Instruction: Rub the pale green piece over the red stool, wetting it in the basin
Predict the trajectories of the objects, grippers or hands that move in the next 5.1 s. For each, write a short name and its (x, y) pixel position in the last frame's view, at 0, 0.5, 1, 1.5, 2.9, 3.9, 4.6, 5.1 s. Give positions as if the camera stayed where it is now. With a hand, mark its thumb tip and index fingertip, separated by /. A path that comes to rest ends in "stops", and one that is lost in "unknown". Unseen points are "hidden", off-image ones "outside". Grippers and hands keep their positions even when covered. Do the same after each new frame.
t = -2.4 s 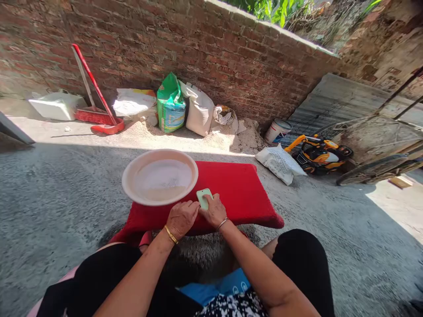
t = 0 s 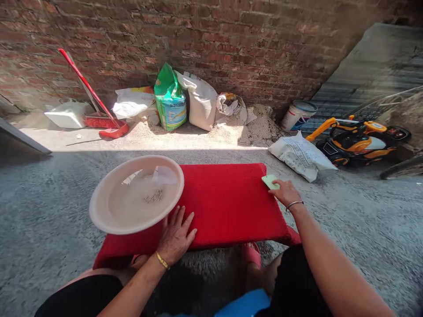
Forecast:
pale green scrub brush: (271, 182) (262, 173) (217, 167) (245, 167) (188, 167) (260, 180) (283, 187) (197, 202)
left hand: (193, 229)/(192, 214) (198, 222)/(198, 206) (206, 228)/(201, 206) (206, 228)/(201, 206) (207, 227)/(201, 206) (206, 226)/(201, 205) (205, 231)/(201, 214) (205, 278)/(202, 275)
right hand: (269, 189)/(272, 182) (259, 180)/(261, 175) (213, 173)/(216, 169) (242, 173)/(246, 168) (187, 172)/(191, 167) (253, 182)/(260, 177) (274, 191)/(282, 186) (188, 209)/(199, 199)

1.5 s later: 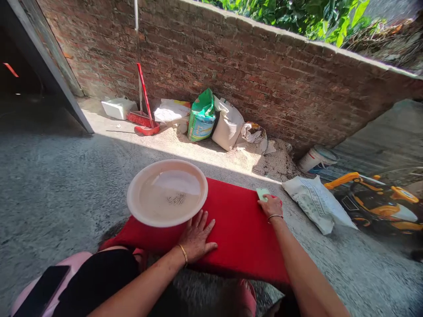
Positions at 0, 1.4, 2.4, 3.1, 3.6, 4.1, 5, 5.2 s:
pale green scrub brush: (263, 195) (211, 179) (278, 213) (301, 228) (214, 215) (206, 222) (253, 254) (272, 257)
left hand: (216, 244)/(214, 221) (217, 245)/(215, 221) (217, 242)/(214, 220) (216, 247)/(215, 228) (211, 299)/(207, 295) (203, 291)/(199, 288) outside outside
right hand: (260, 200)/(263, 196) (210, 184)/(213, 180) (271, 212)/(277, 209) (291, 230)/(300, 227) (205, 219)/(216, 213) (203, 215)/(209, 211) (252, 254)/(258, 250) (266, 256)/(272, 254)

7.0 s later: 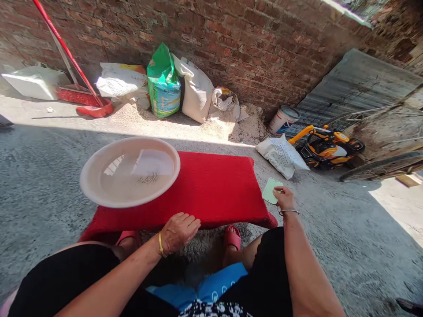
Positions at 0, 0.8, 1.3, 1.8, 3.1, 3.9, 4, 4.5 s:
pale green scrub brush: (272, 191) (225, 196) (221, 193) (221, 192) (219, 189) (187, 183) (180, 189) (192, 193)
left hand: (198, 225)/(198, 224) (196, 215)/(193, 194) (207, 213)/(202, 191) (198, 200)/(191, 183) (201, 208)/(194, 190) (179, 224)/(179, 213) (174, 223)/(175, 218) (158, 217)/(161, 218)
right hand: (269, 188)/(272, 189) (225, 190)/(225, 186) (215, 202)/(220, 191) (217, 201)/(220, 190) (215, 196)/(218, 188) (178, 184)/(187, 180) (174, 184)/(181, 181) (189, 194)/(194, 187)

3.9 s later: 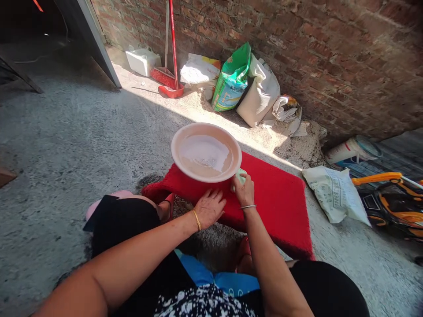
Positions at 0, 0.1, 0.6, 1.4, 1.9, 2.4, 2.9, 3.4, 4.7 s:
pale green scrub brush: (239, 178) (230, 181) (240, 188) (236, 190) (226, 198) (226, 201) (326, 251) (242, 192) (259, 198)
left hand: (224, 210)/(225, 201) (221, 207)/(221, 204) (212, 196)/(211, 198) (206, 193)/(206, 196) (210, 192)/(208, 194) (216, 190)/(213, 191) (222, 194)/(219, 194) (222, 192)/(220, 192) (234, 198)/(234, 194)
right hand: (233, 176)/(238, 175) (229, 174)/(232, 173) (239, 188)/(242, 184) (237, 193)/(241, 188) (230, 200)/(232, 193) (230, 203)/(231, 196) (331, 253)/(333, 248) (246, 193)/(247, 187) (260, 200)/(264, 194)

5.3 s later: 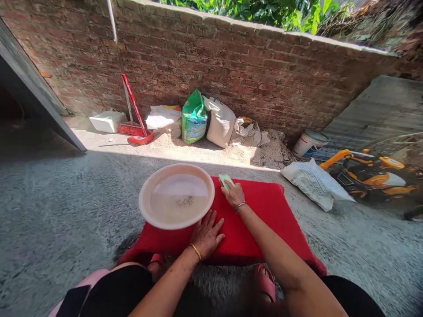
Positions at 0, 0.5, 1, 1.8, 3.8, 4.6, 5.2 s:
pale green scrub brush: (227, 183) (257, 179) (299, 193) (297, 197) (270, 191) (307, 212) (264, 206)
left hand: (223, 235)/(223, 220) (220, 233)/(223, 220) (218, 231)/(222, 218) (215, 229)/(219, 217) (222, 233)/(223, 219) stops
right hand: (222, 188)/(225, 180) (254, 184)/(255, 178) (301, 195)/(298, 193) (294, 198)/(295, 196) (270, 195)/(270, 192) (298, 212)/(300, 209) (262, 216)/(265, 207)

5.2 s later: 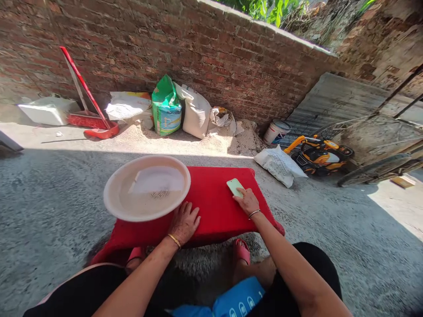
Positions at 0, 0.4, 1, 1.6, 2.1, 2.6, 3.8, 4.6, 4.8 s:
pale green scrub brush: (236, 188) (245, 194) (266, 207) (258, 210) (194, 183) (252, 178) (226, 175) (245, 172) (214, 171)
right hand: (235, 198)/(237, 190) (243, 201)/(246, 195) (263, 214)/(268, 209) (255, 216)/(257, 209) (192, 190)/(196, 183) (249, 182)/(253, 180) (224, 181)/(227, 177) (241, 177)/(244, 174) (212, 176)/(215, 171)

